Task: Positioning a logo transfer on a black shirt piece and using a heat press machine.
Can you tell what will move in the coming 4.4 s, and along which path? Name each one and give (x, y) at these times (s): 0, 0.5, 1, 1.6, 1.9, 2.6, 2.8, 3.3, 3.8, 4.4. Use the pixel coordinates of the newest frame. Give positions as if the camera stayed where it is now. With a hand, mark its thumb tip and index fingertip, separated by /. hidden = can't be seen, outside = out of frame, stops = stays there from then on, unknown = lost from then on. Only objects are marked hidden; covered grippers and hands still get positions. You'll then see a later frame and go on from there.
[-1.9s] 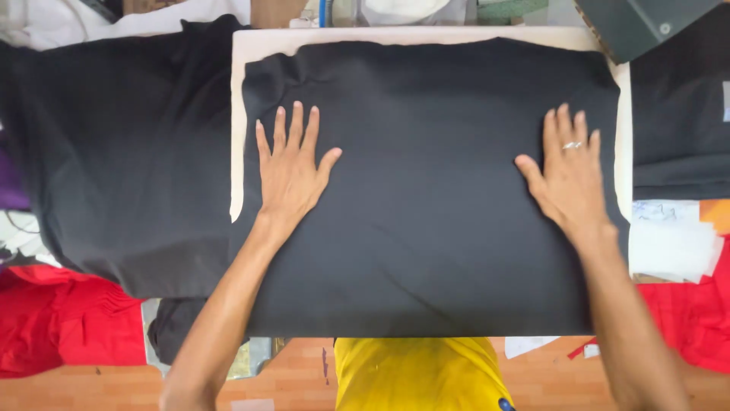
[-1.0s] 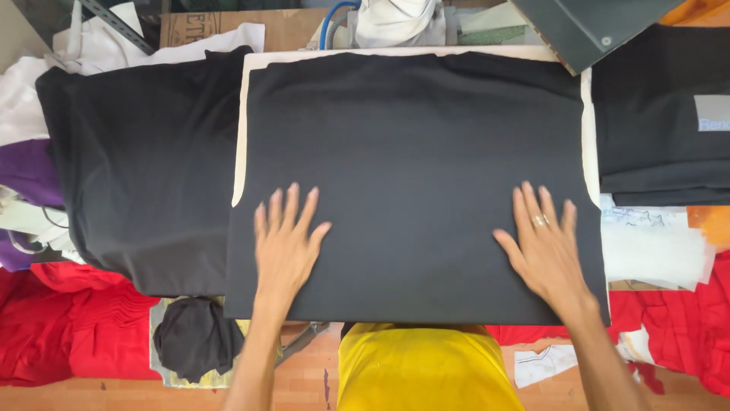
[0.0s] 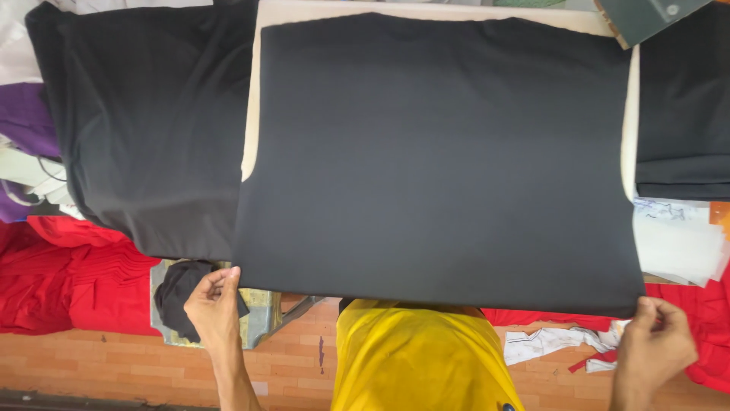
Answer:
left hand: (235, 268)/(231, 270) (233, 271)/(229, 270) (224, 228)/(211, 215) (327, 66)/(306, 31) (326, 66)/(306, 31) (264, 224)/(254, 197) (233, 249)/(230, 239) (235, 277)/(231, 273) (322, 291)/(317, 288) (260, 248)/(266, 242)
right hand: (640, 311)/(642, 309) (628, 312)/(627, 311) (657, 284)/(659, 274) (560, 86)/(595, 53) (570, 84)/(615, 54) (599, 247)/(633, 218) (625, 286)/(635, 274) (628, 312)/(639, 306) (499, 301)/(507, 290) (581, 253)/(572, 249)

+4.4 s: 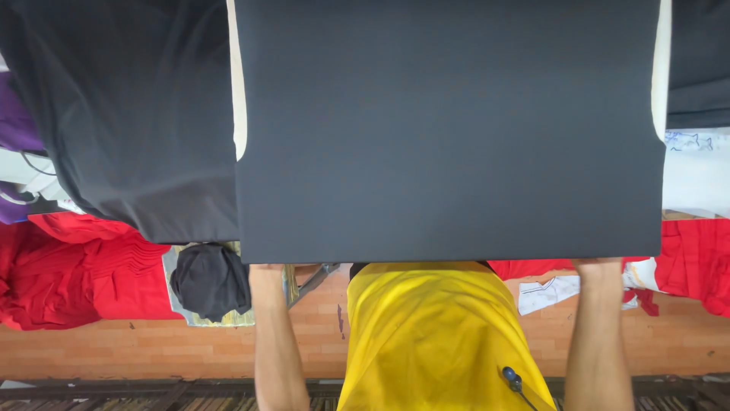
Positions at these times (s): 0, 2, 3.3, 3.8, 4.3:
thin wooden stick: hidden (507, 25) (443, 16) stops
left hand: (267, 232)/(273, 225) (403, 42)/(405, 33) (444, 4)/outside (446, 7)/outside outside
right hand: (600, 205)/(591, 201) (520, 26)/(519, 27) (444, 51)/(445, 33) (447, 49)/(447, 32) (457, 41)/(453, 28)

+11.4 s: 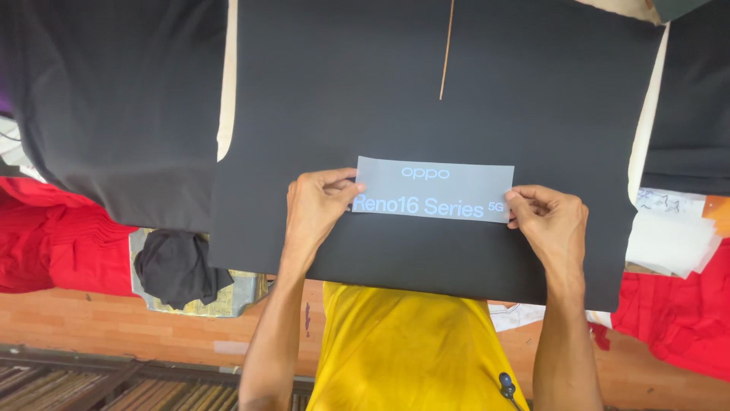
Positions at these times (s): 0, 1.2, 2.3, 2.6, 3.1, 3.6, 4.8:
OPPO Reno16 logo transfer sheet: (432, 190) (441, 122) stops
left hand: (359, 183)/(351, 169) (361, 111)/(356, 116) (364, 112)/(356, 117) (364, 114)/(356, 117) (357, 132)/(353, 117) (363, 134)/(360, 124) (391, 166)/(345, 102)
right hand: (512, 194)/(510, 189) (521, 127)/(525, 128) (522, 127)/(525, 126) (519, 127)/(525, 127) (517, 148)/(525, 135) (514, 146)/(520, 135) (525, 157)/(527, 142)

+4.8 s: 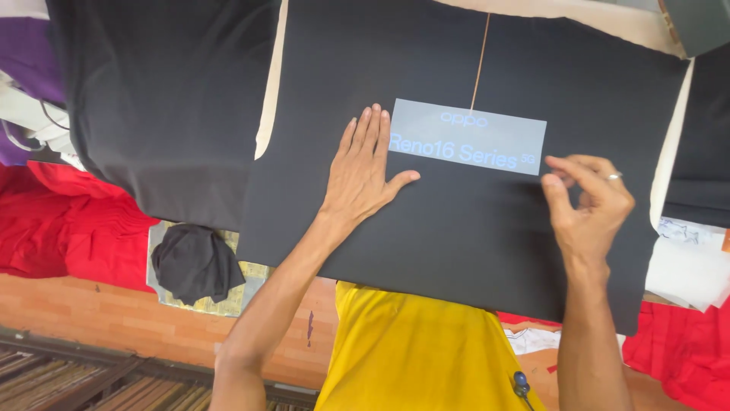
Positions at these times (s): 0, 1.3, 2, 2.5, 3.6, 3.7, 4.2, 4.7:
left hand: (419, 174)/(380, 112) (346, 179)/(312, 123) (336, 164)/(296, 112) (411, 161)/(398, 96) (707, 141)/(600, 188) (707, 144)/(600, 186) (701, 144)/(598, 184) (692, 168)/(619, 183)
right hand: (552, 173)/(555, 159) (278, 75)/(318, 133) (274, 87)/(317, 135) (523, 176)/(576, 140) (512, 198)/(569, 159) (512, 198)/(567, 160) (595, 210)/(655, 171) (586, 202)/(636, 166)

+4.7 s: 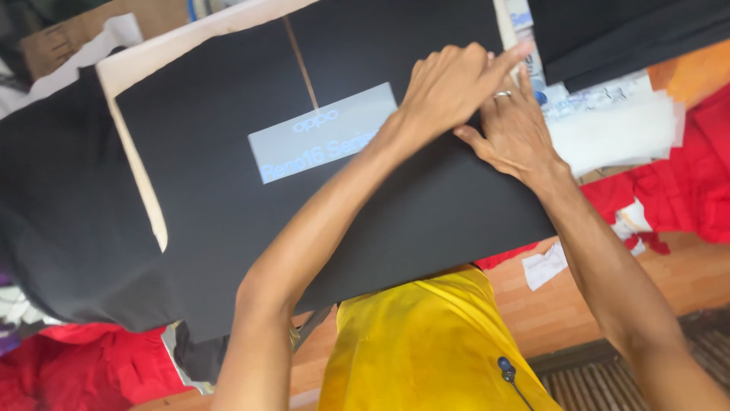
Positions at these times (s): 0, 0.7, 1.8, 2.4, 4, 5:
thin wooden stick: (301, 63) (301, 63) (301, 63) (301, 63) (295, 41) hidden
left hand: (504, 55)/(471, 97) (248, 166)/(242, 156) (261, 169)/(255, 158) (260, 168)/(254, 158) (270, 319)/(260, 312) unknown
right hand: (454, 130)/(482, 72) (391, 116)/(389, 104) (396, 116)/(392, 107) (395, 116)/(391, 106) (294, 19)/(301, 23) (568, 20)/(564, 19)

